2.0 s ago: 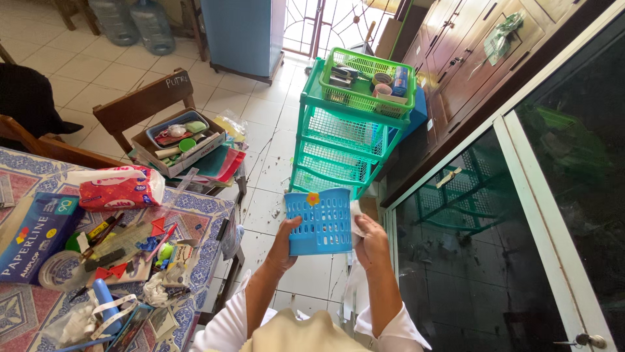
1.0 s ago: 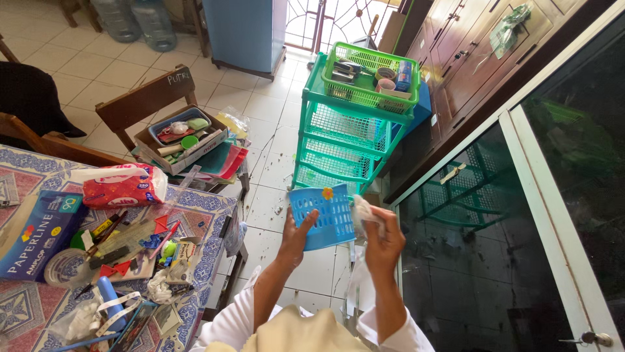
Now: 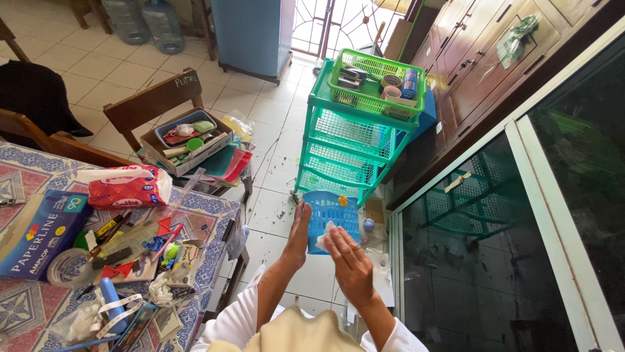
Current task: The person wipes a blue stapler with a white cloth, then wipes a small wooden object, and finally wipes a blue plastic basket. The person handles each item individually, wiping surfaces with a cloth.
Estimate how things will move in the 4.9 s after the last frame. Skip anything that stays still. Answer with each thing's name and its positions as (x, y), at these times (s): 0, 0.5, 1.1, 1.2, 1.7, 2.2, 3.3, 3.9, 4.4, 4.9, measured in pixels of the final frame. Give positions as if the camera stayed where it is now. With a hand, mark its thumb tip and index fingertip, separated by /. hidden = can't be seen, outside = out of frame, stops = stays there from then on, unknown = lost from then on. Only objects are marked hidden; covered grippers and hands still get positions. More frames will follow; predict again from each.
small blue plastic basket: (331, 221) (319, 229) (316, 230) (316, 229) (325, 232) (318, 245) (322, 252) (335, 238) (326, 230) (336, 237)
white wiping cloth: (326, 236) (346, 229) (323, 207) (319, 217) (354, 237) (327, 204) (353, 220) (351, 218) (351, 217) (367, 203)
left hand: (304, 207)/(305, 200) (294, 199)/(299, 208) (302, 202)/(305, 213) (301, 200)/(305, 213) (315, 200)/(318, 210) (318, 208)/(324, 211) (337, 219)/(333, 221) (323, 217)/(323, 219) (318, 209)/(317, 210) (327, 214)/(327, 214)
right hand: (334, 246)/(328, 235) (355, 237)/(353, 224) (302, 249)/(324, 208) (302, 260)/(321, 218) (365, 253)/(355, 226) (314, 244)/(325, 210) (347, 225)/(342, 218) (347, 212)/(360, 187) (324, 260)/(338, 224) (360, 212)/(371, 194)

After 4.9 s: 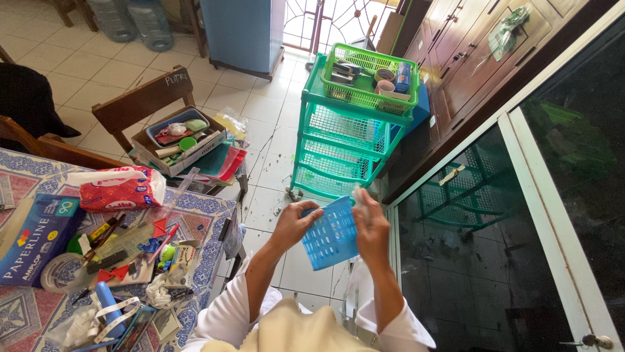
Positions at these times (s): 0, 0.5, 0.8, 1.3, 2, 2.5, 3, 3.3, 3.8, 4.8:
small blue plastic basket: (330, 234) (322, 234) (323, 227) (330, 221) (317, 240) (326, 242) (308, 227) (313, 207) (316, 205) (319, 207)
white wiping cloth: (359, 198) (333, 213) (317, 222) (321, 212) (318, 206) (350, 193) (320, 196) (306, 230) (346, 184) (335, 197)
left hand: (321, 212)/(320, 212) (308, 208)/(313, 211) (305, 201)/(310, 205) (307, 191)/(311, 196) (302, 192)/(310, 194) (327, 210)/(319, 205) (311, 192)/(309, 193) (301, 183)/(298, 186) (293, 181)/(293, 184) (292, 187)/(294, 189)
right hand: (353, 209)/(364, 190) (292, 263)/(314, 213) (307, 265)/(307, 232) (324, 237)/(318, 217) (315, 213)/(319, 214) (360, 189)/(351, 189) (311, 219)/(319, 191) (312, 243)/(304, 222) (350, 204)/(355, 188) (337, 218)/(337, 205)

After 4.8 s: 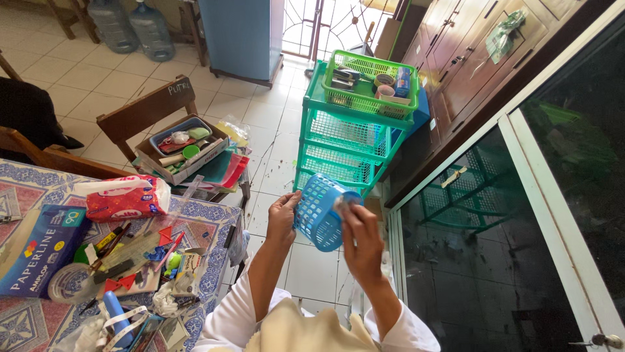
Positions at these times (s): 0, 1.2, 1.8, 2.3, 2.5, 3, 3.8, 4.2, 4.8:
white wiping cloth: (343, 202) (370, 232) (358, 238) (348, 243) (321, 247) (323, 256) (314, 243) (326, 240) (333, 232)
right hand: (345, 224)/(345, 211) (359, 235)/(363, 222) (346, 237)/(339, 215) (337, 253)/(337, 237) (317, 265)/(320, 228) (327, 257)/(321, 243) (317, 255)/(307, 239) (329, 256)/(324, 247) (330, 237)/(329, 212)

